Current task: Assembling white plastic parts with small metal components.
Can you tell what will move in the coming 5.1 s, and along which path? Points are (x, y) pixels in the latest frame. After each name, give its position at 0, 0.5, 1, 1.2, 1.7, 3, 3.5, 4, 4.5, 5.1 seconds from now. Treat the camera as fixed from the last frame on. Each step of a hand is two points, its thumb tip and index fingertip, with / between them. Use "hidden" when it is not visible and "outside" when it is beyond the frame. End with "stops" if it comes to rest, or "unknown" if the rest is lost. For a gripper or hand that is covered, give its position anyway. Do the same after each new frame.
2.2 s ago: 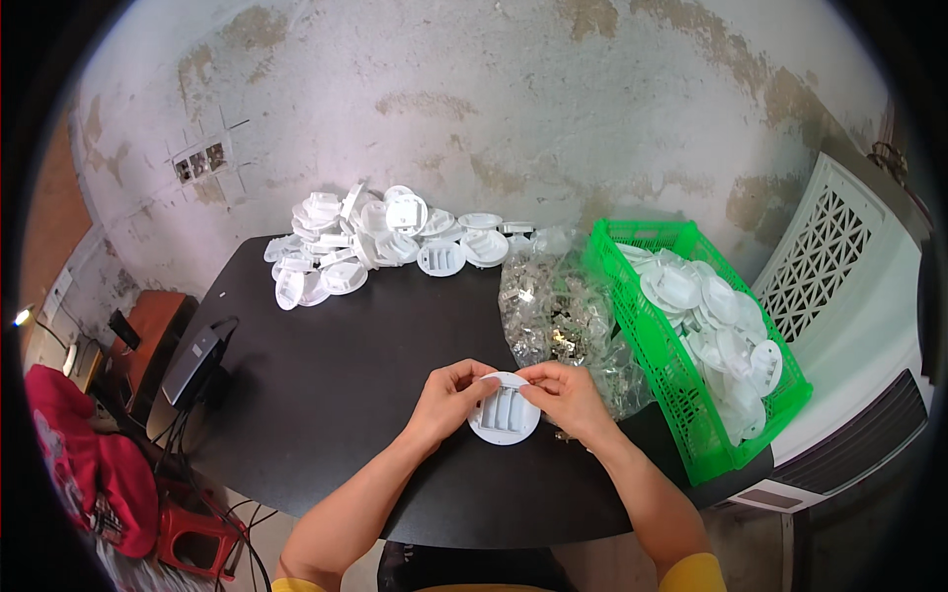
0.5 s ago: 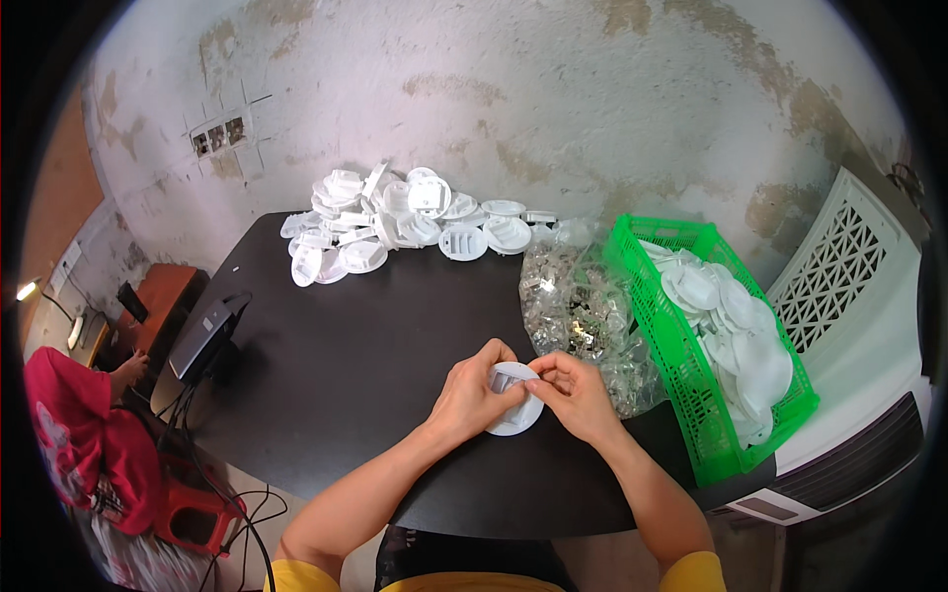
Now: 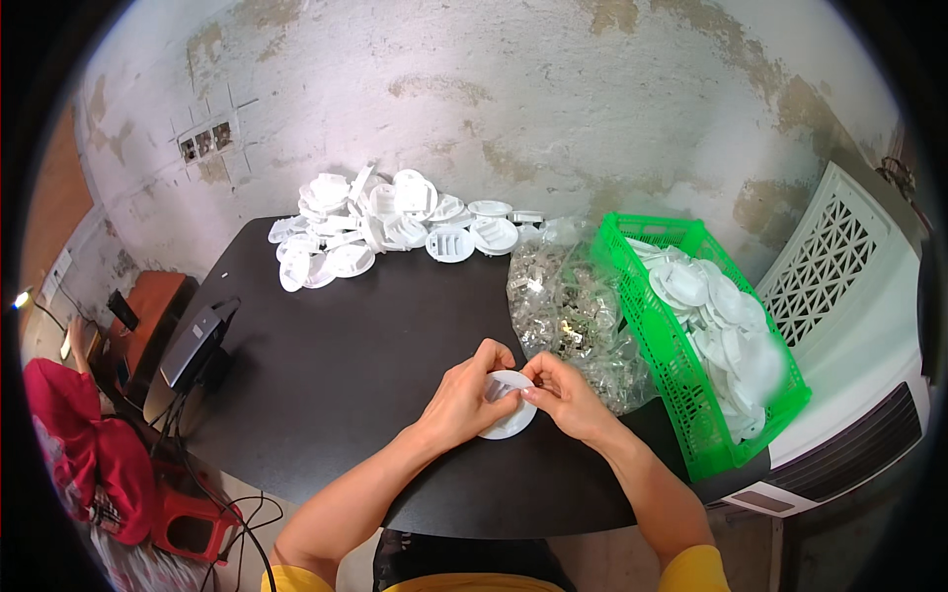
white round plastic battery holder: (504, 404) (510, 377) (515, 372) (515, 373) (526, 358) (673, 247) stops
white round plastic battery holder: hidden hidden hidden hidden hidden hidden hidden (423, 300) (505, 376) (510, 391)
small metal contact clip: hidden hidden hidden hidden hidden hidden hidden hidden (559, 328) (535, 358)
left hand: (517, 395)/(501, 365) outside outside outside unknown
right hand: (521, 391)/(521, 383) (532, 366)/(531, 363) (541, 360)/(539, 359) (541, 359)/(539, 359) (553, 350)/(550, 348) (658, 271)/(651, 261) (563, 347)/(560, 333) (563, 347)/(559, 342) (567, 339)/(564, 334) (543, 352)/(535, 331)

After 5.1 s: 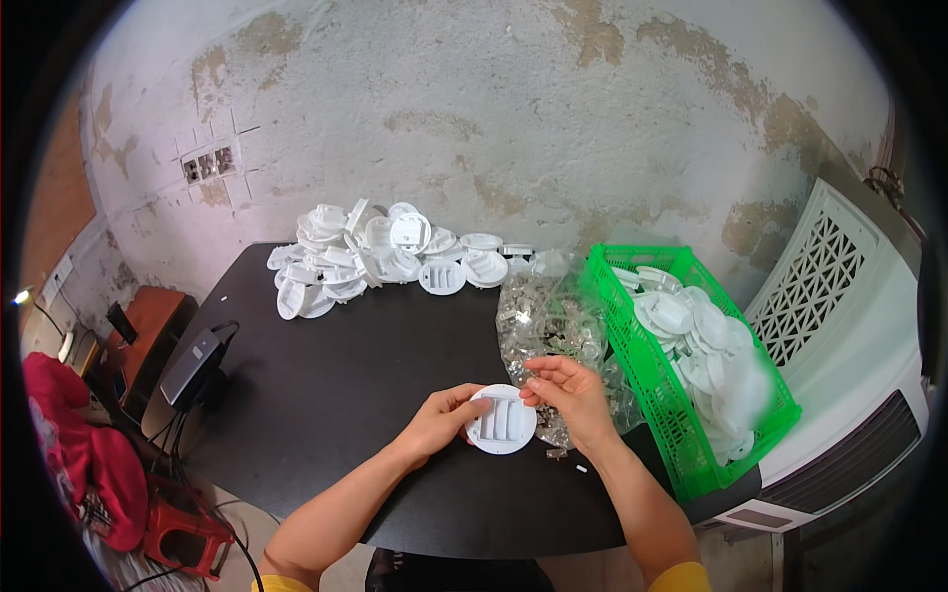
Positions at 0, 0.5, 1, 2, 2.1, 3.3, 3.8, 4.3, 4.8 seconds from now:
small metal contact clip: (524, 388) (507, 388) (502, 397) (494, 403) (490, 403) hidden hidden hidden hidden
right hand: (532, 382)/(525, 362) (522, 396)/(513, 385) (516, 408)/(511, 394) (512, 410)/(507, 405) (512, 409)/(506, 404) (501, 397)/(504, 393) (500, 400)/(506, 396) (510, 386)/(502, 388) (510, 390)/(501, 385)

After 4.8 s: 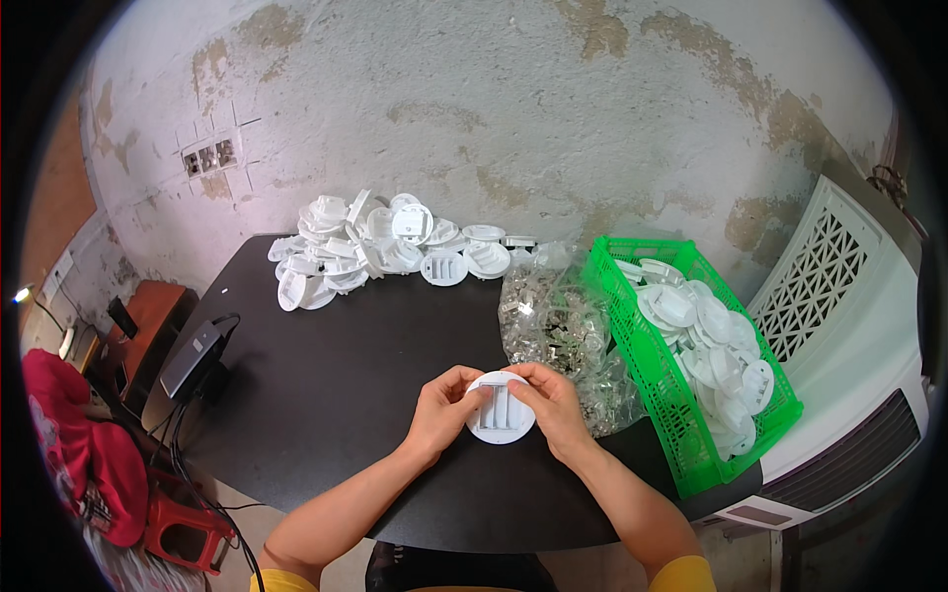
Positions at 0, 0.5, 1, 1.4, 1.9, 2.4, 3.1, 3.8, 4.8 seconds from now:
small metal contact clip: hidden hidden hidden hidden hidden hidden hidden (542, 398) (514, 388)
left hand: (488, 389)/(489, 385) (491, 393)/(491, 387) (494, 395)/(496, 382) (494, 398)/(500, 385) (483, 379)/(501, 376) (473, 373)/(488, 375) (470, 374)/(485, 379) (476, 379)/(487, 385) (482, 385)/(493, 389)
right hand: (512, 382)/(504, 377) (510, 387)/(507, 383) (516, 384)/(513, 386) (522, 378)/(511, 385) (530, 367)/(516, 376) (583, 337)/(572, 340) (551, 410)/(550, 401) (559, 402)/(554, 396) (527, 392)/(524, 385)

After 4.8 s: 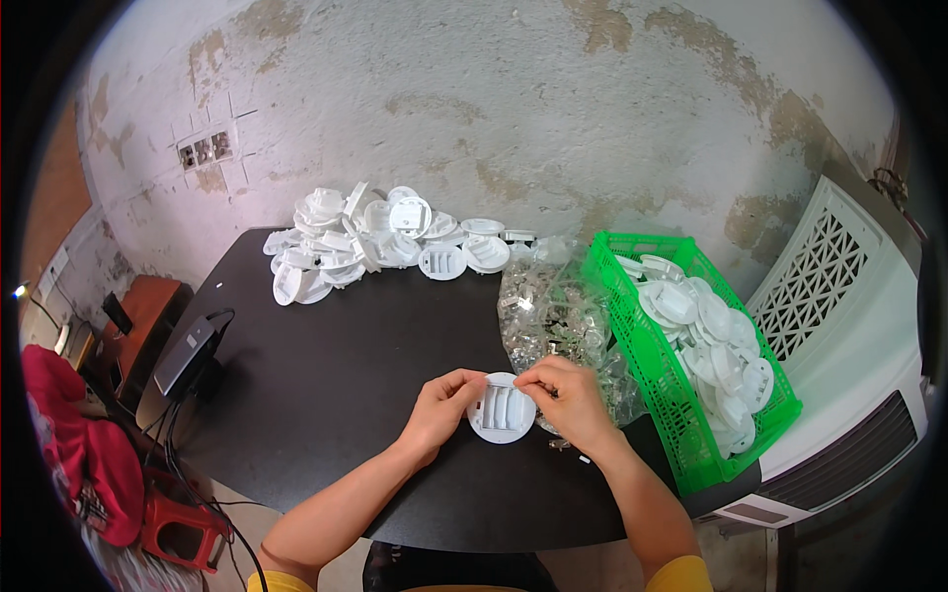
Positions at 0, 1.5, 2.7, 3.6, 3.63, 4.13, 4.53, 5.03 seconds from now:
white round plastic battery holder: (501, 408) (496, 405) (483, 412) stops
left hand: (480, 382)/(491, 385) (489, 386)/(492, 381) (493, 400)/(481, 378) stops
right hand: (526, 388)/(523, 382) (516, 391)/(522, 384) (504, 396)/(510, 390) (505, 400)/(503, 389) stops

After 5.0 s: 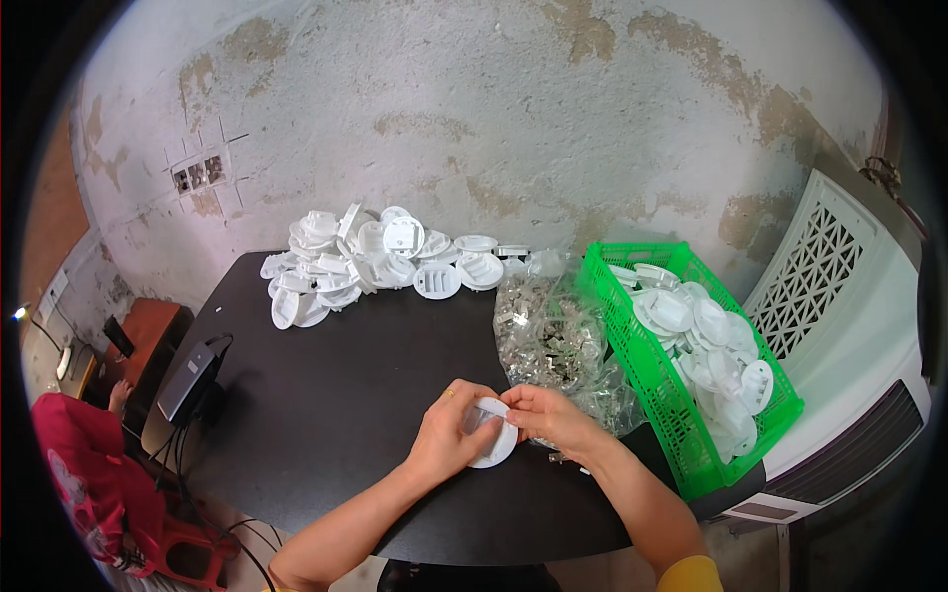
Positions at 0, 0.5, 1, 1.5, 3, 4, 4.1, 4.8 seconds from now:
white round plastic battery holder: (487, 432) (486, 425) (546, 351) hidden hidden hidden hidden hidden
white round plastic battery holder: hidden hidden hidden hidden (430, 354) (500, 400) (498, 403) (488, 416)
left hand: (492, 418)/(491, 398) (466, 387)/(488, 392) (463, 378)/(481, 373) (481, 389)/(471, 364) (452, 351)/(430, 317) (470, 386)/(492, 398) (477, 395)/(487, 400) (471, 405)/(468, 409)
right hand: (506, 413)/(496, 408) (510, 395)/(500, 397) (561, 367)/(550, 357) (673, 323)/(660, 304) (499, 423)/(492, 415) (511, 398)/(512, 380) (511, 396)/(513, 380) (532, 379)/(527, 366)

